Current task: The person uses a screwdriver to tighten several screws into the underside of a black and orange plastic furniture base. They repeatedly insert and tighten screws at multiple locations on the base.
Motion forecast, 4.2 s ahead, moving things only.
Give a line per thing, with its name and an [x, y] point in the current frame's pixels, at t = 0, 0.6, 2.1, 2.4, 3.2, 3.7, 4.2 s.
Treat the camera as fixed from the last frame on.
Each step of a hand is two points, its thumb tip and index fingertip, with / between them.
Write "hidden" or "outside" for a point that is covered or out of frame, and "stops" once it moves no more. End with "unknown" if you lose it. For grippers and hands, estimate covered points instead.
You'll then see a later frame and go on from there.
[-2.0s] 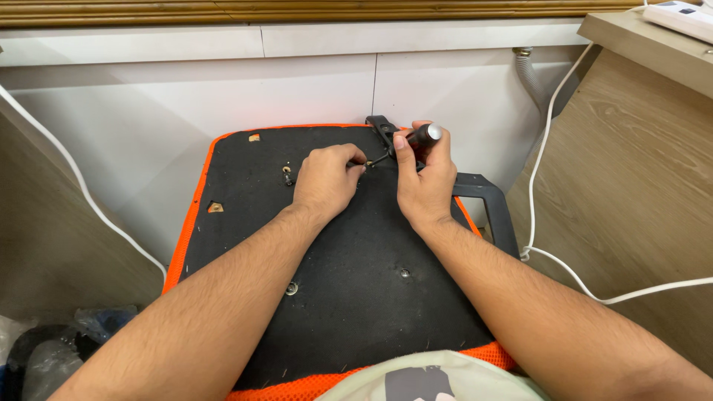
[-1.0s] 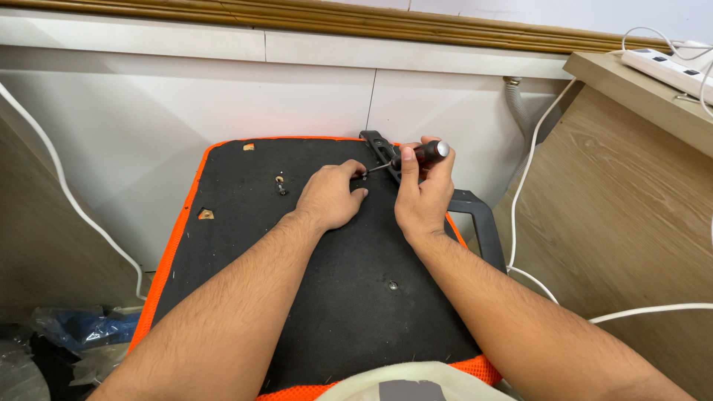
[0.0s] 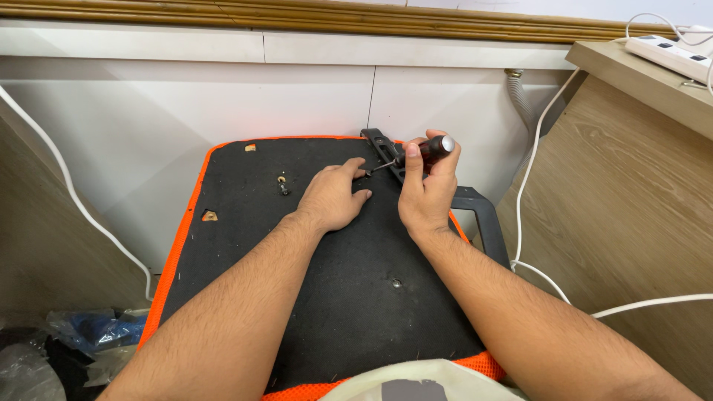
red and black screwdriver: [412, 155] [412, 155] [404, 129] [405, 136] [396, 128] [394, 135] [398, 130]
left hand: [368, 194]/[358, 159] [375, 199]/[362, 159] [379, 207]/[360, 162] stops
right hand: [411, 145]/[428, 135] [415, 147]/[429, 134] [388, 134]/[399, 129] [384, 147]/[389, 147] [373, 151]/[376, 163] [374, 157]/[375, 161] [376, 149]/[373, 154]

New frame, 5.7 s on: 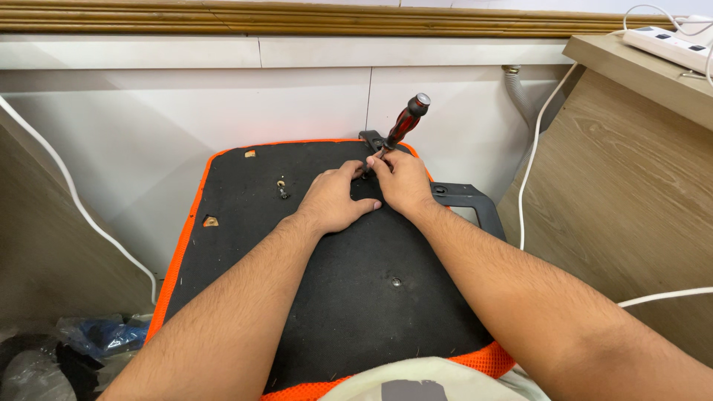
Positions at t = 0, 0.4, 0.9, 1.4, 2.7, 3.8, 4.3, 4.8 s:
red and black screwdriver: [396, 136] [394, 134] [392, 137] [396, 141] [400, 157] [391, 131] [359, 164] [380, 152]
left hand: [378, 207]/[360, 167] [378, 207]/[359, 168] [378, 207]/[360, 168] [379, 208]/[359, 170] [344, 169]/[340, 172] [331, 176]/[339, 166] [330, 168]/[317, 136] [357, 172]/[345, 160]
right hand: [371, 159]/[373, 165] [367, 158]/[379, 172] [368, 159]/[373, 169] [371, 160]/[376, 170] [374, 168]/[373, 173] [387, 155]/[382, 164] [369, 170]/[378, 167] [375, 154]/[379, 145]

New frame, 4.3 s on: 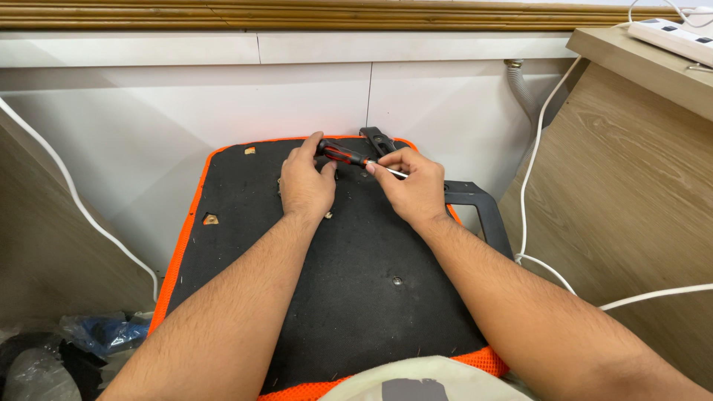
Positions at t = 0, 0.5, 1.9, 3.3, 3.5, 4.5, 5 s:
red and black screwdriver: [360, 162] [382, 149] [371, 151] [381, 163] [379, 165] [360, 184] [360, 187]
left hand: [331, 165]/[318, 133] [358, 169]/[346, 157] [332, 168]/[336, 158] [339, 182]/[337, 165] [337, 177]/[338, 163] [328, 171]/[333, 165] [324, 164]/[329, 160]
right hand: [370, 167]/[379, 164] [376, 151]/[381, 141] [356, 172]/[364, 143] [374, 169]/[380, 154] [373, 174]/[379, 156] [363, 198]/[366, 182] [367, 200]/[368, 186]

